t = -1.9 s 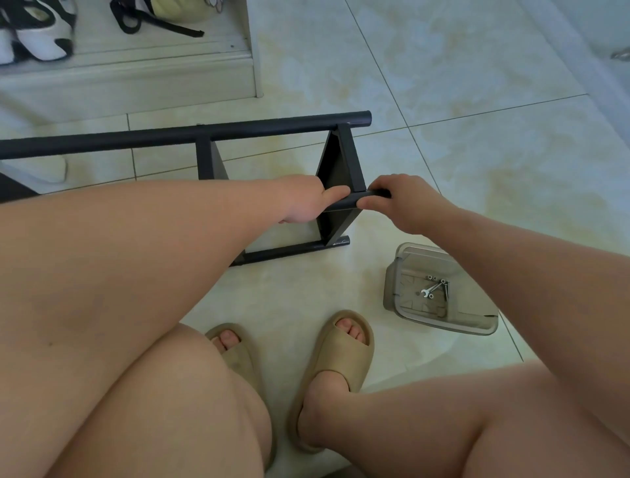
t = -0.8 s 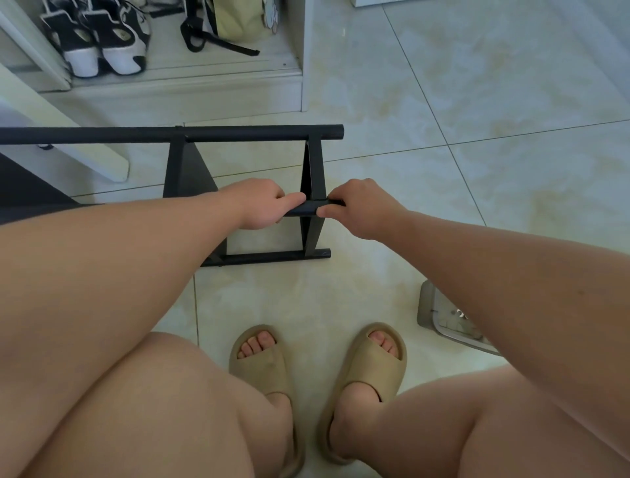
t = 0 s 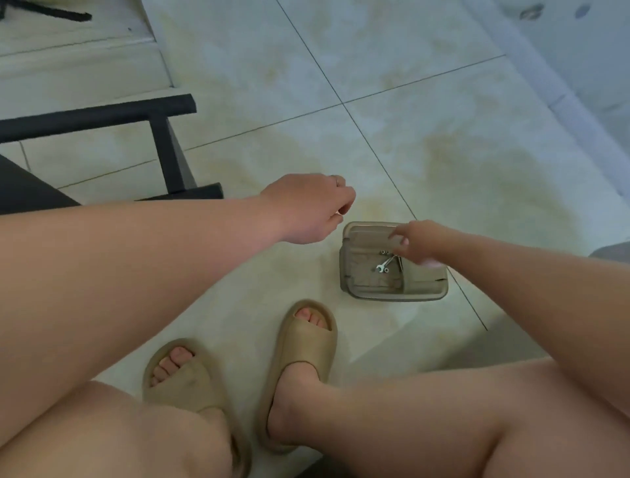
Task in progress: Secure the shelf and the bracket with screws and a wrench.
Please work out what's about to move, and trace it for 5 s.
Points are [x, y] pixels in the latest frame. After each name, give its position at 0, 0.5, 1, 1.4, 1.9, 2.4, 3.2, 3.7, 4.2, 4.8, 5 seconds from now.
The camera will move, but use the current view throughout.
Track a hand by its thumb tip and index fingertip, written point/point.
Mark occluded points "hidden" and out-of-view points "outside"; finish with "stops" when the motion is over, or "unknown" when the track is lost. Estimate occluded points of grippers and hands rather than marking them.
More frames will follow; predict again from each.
black metal shelf rack: [39, 187] [39, 187] [39, 187] [39, 187] [39, 187] [39, 187] outside outside outside outside outside
small silver nut: hidden hidden [380, 263] [388, 227] [188, 150] hidden hidden hidden hidden hidden hidden
left hand: [341, 210]/[340, 207] [348, 288]/[353, 275] [347, 292]/[352, 277] [324, 255]/[316, 255] [154, 137]/[199, 177] [67, 162]/[83, 152] [169, 230]/[181, 241] [186, 238]/[178, 256] [190, 230]/[187, 232] [191, 231]/[202, 228] [192, 234]/[203, 234]
right hand: [395, 243]/[392, 240] [393, 268]/[389, 266] [384, 269]/[384, 265] [388, 235]/[387, 231] [199, 157]/[193, 150] [149, 174]/[147, 160] [186, 237]/[214, 234] [183, 256]/[161, 138] [185, 255]/[163, 145] stops

